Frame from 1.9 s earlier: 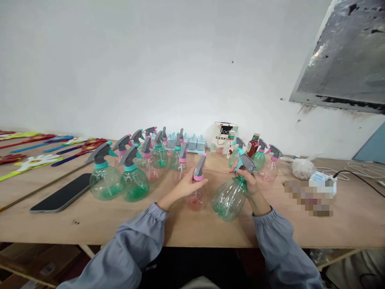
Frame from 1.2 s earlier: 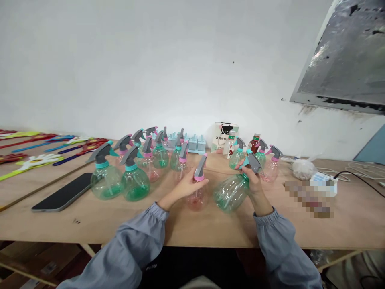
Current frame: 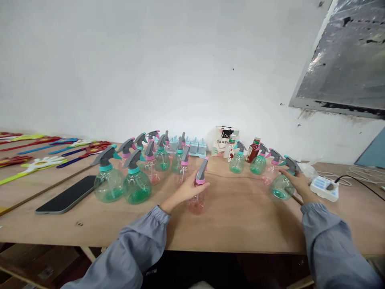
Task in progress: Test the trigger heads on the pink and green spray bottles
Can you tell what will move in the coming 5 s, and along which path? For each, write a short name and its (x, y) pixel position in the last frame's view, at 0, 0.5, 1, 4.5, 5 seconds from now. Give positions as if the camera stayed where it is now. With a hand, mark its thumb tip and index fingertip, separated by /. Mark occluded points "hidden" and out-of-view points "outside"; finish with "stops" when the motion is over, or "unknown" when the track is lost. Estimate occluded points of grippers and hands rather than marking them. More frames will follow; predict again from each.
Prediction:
pink spray bottle: (197, 194) (203, 195) (212, 197) (306, 197) (306, 197)
pink spray bottle: (184, 167) (184, 167) (184, 167) (188, 170) (190, 175)
left hand: (208, 183)/(207, 172) (214, 189)/(206, 169) (208, 190)/(204, 175) (193, 178)/(186, 164) (198, 183)/(191, 171)
right hand: (279, 170)/(283, 170) (259, 174)/(266, 166) (211, 179)/(210, 167) (335, 189)/(352, 182) (237, 153)/(246, 149)

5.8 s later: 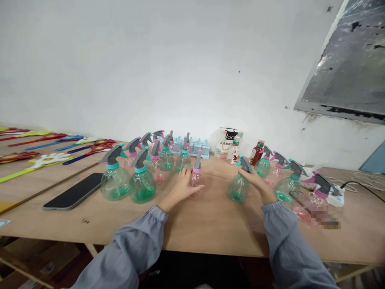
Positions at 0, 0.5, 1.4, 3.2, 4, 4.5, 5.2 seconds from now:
pink spray bottle: (196, 177) (197, 178) (196, 179) (196, 178) (210, 188) (225, 195) (224, 202)
green spray bottle: (239, 185) (229, 184) (229, 189) (249, 166) stops
left hand: (202, 186)/(195, 175) (202, 185)/(197, 173) (203, 185)/(198, 171) (202, 185)/(198, 171) (215, 202)/(211, 177) (192, 159)/(179, 148) (195, 165)/(186, 156)
right hand: (238, 171)/(238, 169) (233, 161)/(232, 162) (234, 162)/(232, 163) (246, 165)/(254, 164) (209, 179)/(214, 165) (234, 164)/(225, 168) (228, 167)/(219, 173)

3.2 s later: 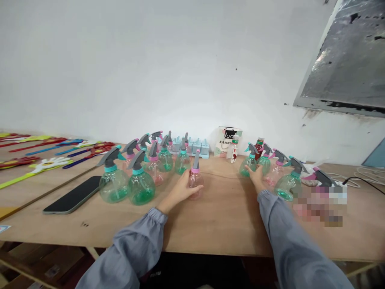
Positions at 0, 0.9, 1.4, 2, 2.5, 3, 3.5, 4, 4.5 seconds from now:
pink spray bottle: (194, 177) (208, 188) (223, 194) (221, 202) (220, 200) (227, 189) (262, 180) (259, 175) (258, 173)
green spray bottle: (182, 160) (182, 160) (183, 160) (187, 165) (190, 175) (191, 176) (192, 177) (193, 178) (212, 195)
left hand: (201, 185)/(197, 171) (214, 202)/(210, 176) (191, 159)/(178, 148) (194, 165)/(185, 156) (195, 176)/(190, 163) (197, 177)/(191, 161) (197, 178)/(192, 162) (199, 179)/(194, 164) (216, 199)/(214, 182)
right hand: (246, 163)/(254, 162) (208, 178)/(213, 164) (232, 163)/(224, 167) (226, 166)/(218, 172) (229, 165)/(223, 172) (237, 161)/(229, 165) (264, 159)/(264, 158) (256, 161)/(264, 157) (207, 181)/(211, 167)

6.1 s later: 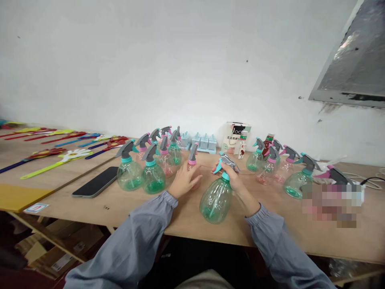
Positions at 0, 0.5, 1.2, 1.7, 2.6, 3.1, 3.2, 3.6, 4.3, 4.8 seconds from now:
green spray bottle: (217, 197) (218, 198) (220, 190) (244, 188) (282, 185) stops
pink spray bottle: (191, 170) (191, 170) (190, 170) (191, 170) (191, 170) (210, 184) (213, 185) (219, 185) (213, 190) (213, 192)
green spray bottle: (153, 174) (153, 174) (153, 174) (153, 174) (153, 174) (153, 174) (153, 174) (153, 174) (192, 176) (194, 175)
left hand: (200, 175)/(201, 165) (200, 175)/(201, 165) (200, 176)/(201, 166) (200, 177)/(201, 166) (201, 178)/(203, 166) (215, 202)/(222, 186) (213, 206)/(222, 191) (158, 174)/(139, 161) (198, 175)/(191, 165) (199, 175)/(193, 163)
right hand: (219, 162)/(216, 167) (223, 161)/(220, 167) (227, 159)/(223, 163) unknown

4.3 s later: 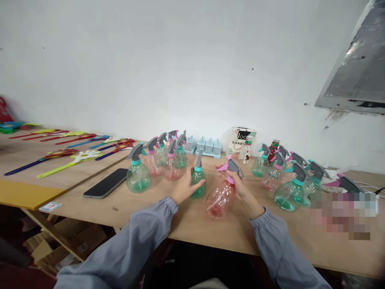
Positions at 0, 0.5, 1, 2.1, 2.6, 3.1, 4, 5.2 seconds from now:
pink spray bottle: (221, 195) (222, 197) (225, 198) (317, 220) (316, 214) stops
green spray bottle: (198, 180) (199, 179) (200, 178) (200, 179) (200, 179) (208, 186) (218, 192) (220, 200)
pink spray bottle: (172, 164) (172, 164) (172, 164) (172, 164) (172, 164) (172, 164) (171, 164) (192, 179)
left hand: (203, 179)/(197, 169) (205, 179)/(198, 167) (205, 179)/(199, 166) (205, 179)/(199, 166) (205, 180)/(199, 166) (209, 189)/(208, 172) (181, 161)/(173, 150) (199, 174)/(196, 170)
right hand: (224, 168)/(219, 164) (226, 168)/(224, 172) (233, 167)/(230, 170) (319, 192)/(325, 190) (315, 185)/(330, 182) (251, 185)/(256, 175) (224, 167)/(219, 163) (227, 164)/(220, 169)

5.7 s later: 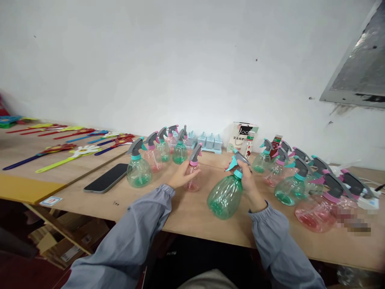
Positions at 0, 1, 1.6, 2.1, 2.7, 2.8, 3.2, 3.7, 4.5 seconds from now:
green spray bottle: (227, 193) (240, 175) (241, 156) stops
pink spray bottle: (192, 174) (193, 175) (193, 175) (196, 176) (223, 182) (220, 181) (225, 186) (226, 192) (228, 190)
green spray bottle: (180, 151) (180, 151) (180, 151) (180, 151) (180, 151) (180, 150) (189, 161) (196, 172) (196, 172)
left hand: (199, 170)/(196, 166) (199, 170)/(196, 167) (199, 170)/(196, 167) (198, 168)/(198, 163) (188, 150)/(178, 139) (187, 147)/(174, 137) (195, 161)/(186, 152) (203, 172)/(197, 160) (202, 171)/(197, 161)
right hand: (236, 157)/(229, 163) (232, 177)/(250, 166) (235, 159)/(248, 158) (235, 153)/(240, 154) (224, 163)/(222, 160) (225, 163)/(223, 160) (231, 161)/(227, 157) (231, 159)/(225, 166) (232, 159)/(228, 163)

